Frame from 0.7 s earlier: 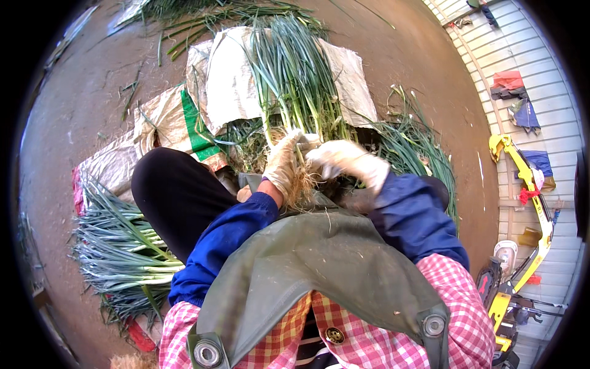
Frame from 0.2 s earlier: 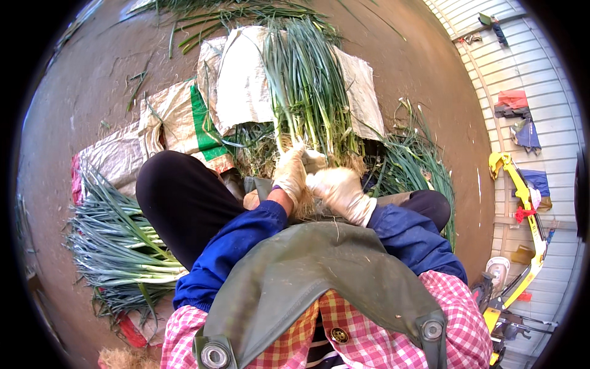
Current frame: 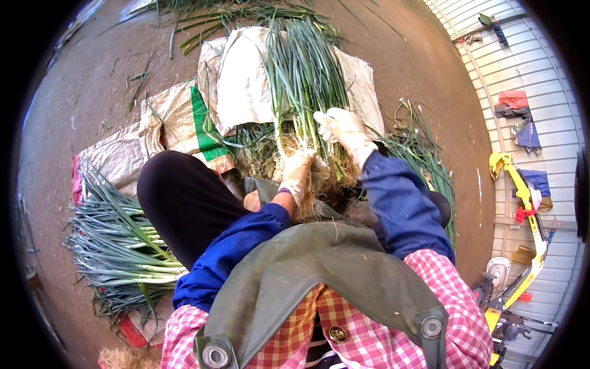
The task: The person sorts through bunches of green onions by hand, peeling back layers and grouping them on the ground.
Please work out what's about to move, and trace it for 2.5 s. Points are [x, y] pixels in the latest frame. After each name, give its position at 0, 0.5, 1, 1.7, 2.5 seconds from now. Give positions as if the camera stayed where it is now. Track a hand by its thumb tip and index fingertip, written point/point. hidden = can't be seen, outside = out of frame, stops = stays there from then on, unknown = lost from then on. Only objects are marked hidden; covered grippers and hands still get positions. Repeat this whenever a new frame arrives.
green onion with roots: [318, 131] [337, 128] [269, 115] [260, 124] [273, 129]
green onion with roots: [277, 126] [277, 126] [275, 108] [290, 105] [296, 116]
left hand: [311, 153]/[318, 160] [333, 155]/[336, 163] [289, 138]/[297, 147] [294, 141]/[298, 142] [301, 146]/[308, 147]
right hand: [315, 118]/[320, 129] [368, 61]/[358, 66] [273, 129]/[283, 135] [293, 114]/[293, 117] [335, 137]/[333, 146]

